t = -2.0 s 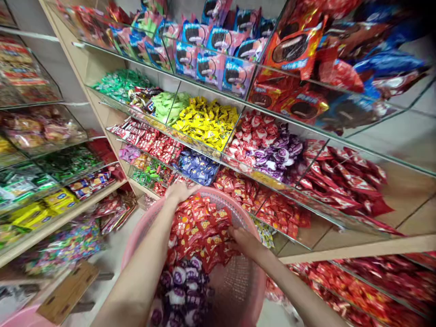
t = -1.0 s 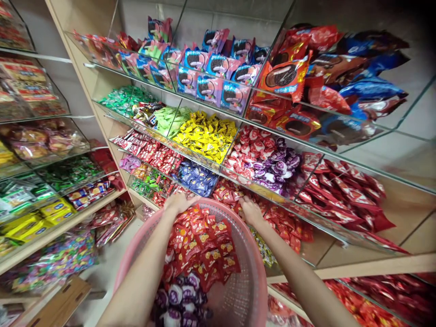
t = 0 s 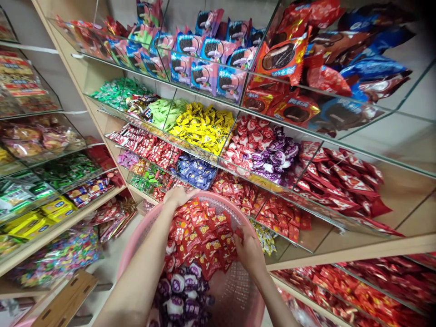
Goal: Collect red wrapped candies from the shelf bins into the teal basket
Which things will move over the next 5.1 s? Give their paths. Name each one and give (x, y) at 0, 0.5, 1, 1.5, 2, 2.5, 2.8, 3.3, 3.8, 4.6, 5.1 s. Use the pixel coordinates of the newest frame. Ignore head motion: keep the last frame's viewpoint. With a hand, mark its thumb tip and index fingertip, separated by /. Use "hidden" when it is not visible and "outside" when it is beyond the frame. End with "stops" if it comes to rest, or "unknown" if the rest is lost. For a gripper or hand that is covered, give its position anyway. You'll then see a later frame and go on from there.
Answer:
red wrapped candy: hidden hidden hidden hidden (245, 189) (235, 208) (245, 221) (230, 230) (222, 234) (225, 235) hidden
right hand: (238, 235)/(237, 228) (235, 240)/(236, 230) (240, 211)/(238, 205) (228, 196)/(226, 192) (243, 186)/(241, 188) (245, 203)/(246, 204) (243, 208)/(244, 212) (239, 245)/(226, 229) (227, 237)/(217, 235) (231, 247)/(225, 240) (236, 196)/(239, 194)

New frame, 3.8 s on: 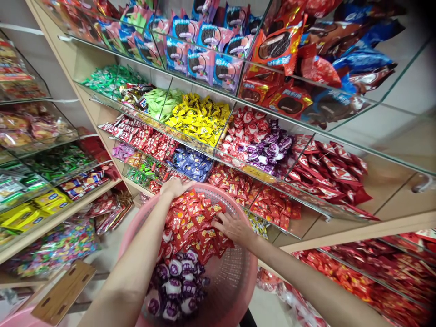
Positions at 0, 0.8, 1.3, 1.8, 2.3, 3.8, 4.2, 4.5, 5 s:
red wrapped candy: hidden hidden hidden (239, 182) (226, 208) (227, 218) (229, 217) (230, 217) (223, 225)
right hand: (222, 225)/(212, 223) (225, 235)/(220, 228) (231, 188)/(233, 186) (233, 184)/(238, 181) (230, 202)/(224, 203) (229, 227)/(230, 217) unknown

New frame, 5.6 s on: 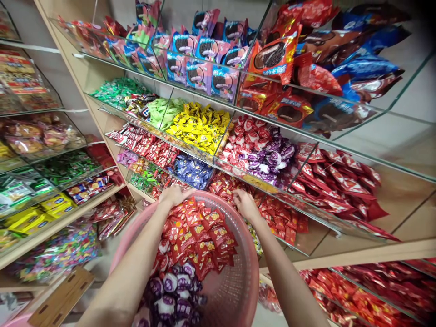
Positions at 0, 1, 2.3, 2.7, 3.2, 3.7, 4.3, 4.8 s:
pink plastic basket: (184, 268) (184, 265) (186, 273) (187, 272) (187, 261) (189, 257) (188, 272) (189, 251)
red wrapped candy: (235, 195) (233, 199) (219, 231) hidden hidden hidden hidden hidden
right hand: (235, 198)/(229, 194) (232, 196)/(233, 194) (223, 227)/(219, 226) (223, 221)/(223, 212) (235, 206)/(232, 204) unknown

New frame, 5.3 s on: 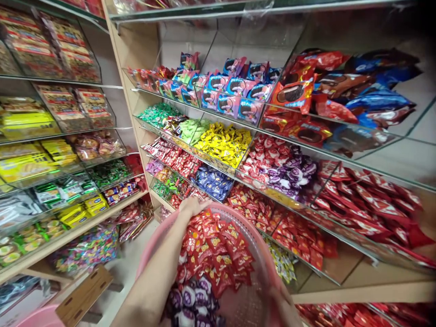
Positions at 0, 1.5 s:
pink plastic basket: (208, 275) (185, 290)
left hand: (211, 200)/(198, 206) (167, 208)/(152, 217)
right hand: (266, 284)/(264, 269) (244, 270)/(242, 250)

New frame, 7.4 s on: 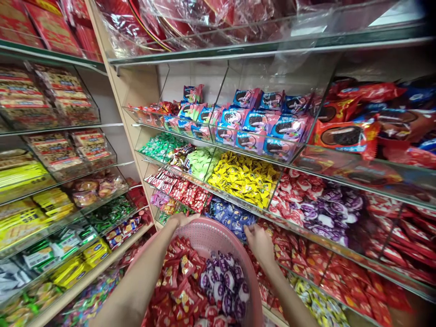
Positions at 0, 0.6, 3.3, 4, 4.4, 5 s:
pink plastic basket: (196, 283) (193, 293) (192, 296) (194, 288) stops
blue wrapped candy: hidden (249, 228) (201, 243) (197, 245) stops
blue wrapped candy: hidden hidden hidden (228, 215) (228, 218) (207, 245)
right hand: (246, 226)/(247, 233) (243, 224)/(243, 228) (206, 244)/(204, 239) (226, 217)/(227, 213) (223, 218)/(224, 218) (208, 237)/(206, 245)

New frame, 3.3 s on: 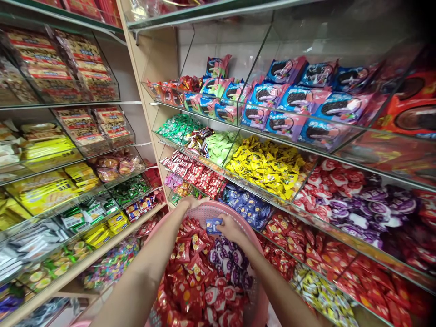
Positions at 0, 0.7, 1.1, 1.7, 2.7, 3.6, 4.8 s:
pink plastic basket: (203, 270) (205, 263) (205, 262) (204, 264) (202, 262) (202, 265) (202, 260)
blue wrapped candy: hidden (242, 202) (242, 205) (219, 228) hidden hidden hidden
right hand: (219, 226)/(216, 222) (241, 204)/(242, 200) (237, 204)/(237, 204) (221, 221)/(218, 227) (258, 219)/(260, 213) (262, 218)/(260, 219) (238, 210)/(235, 206)

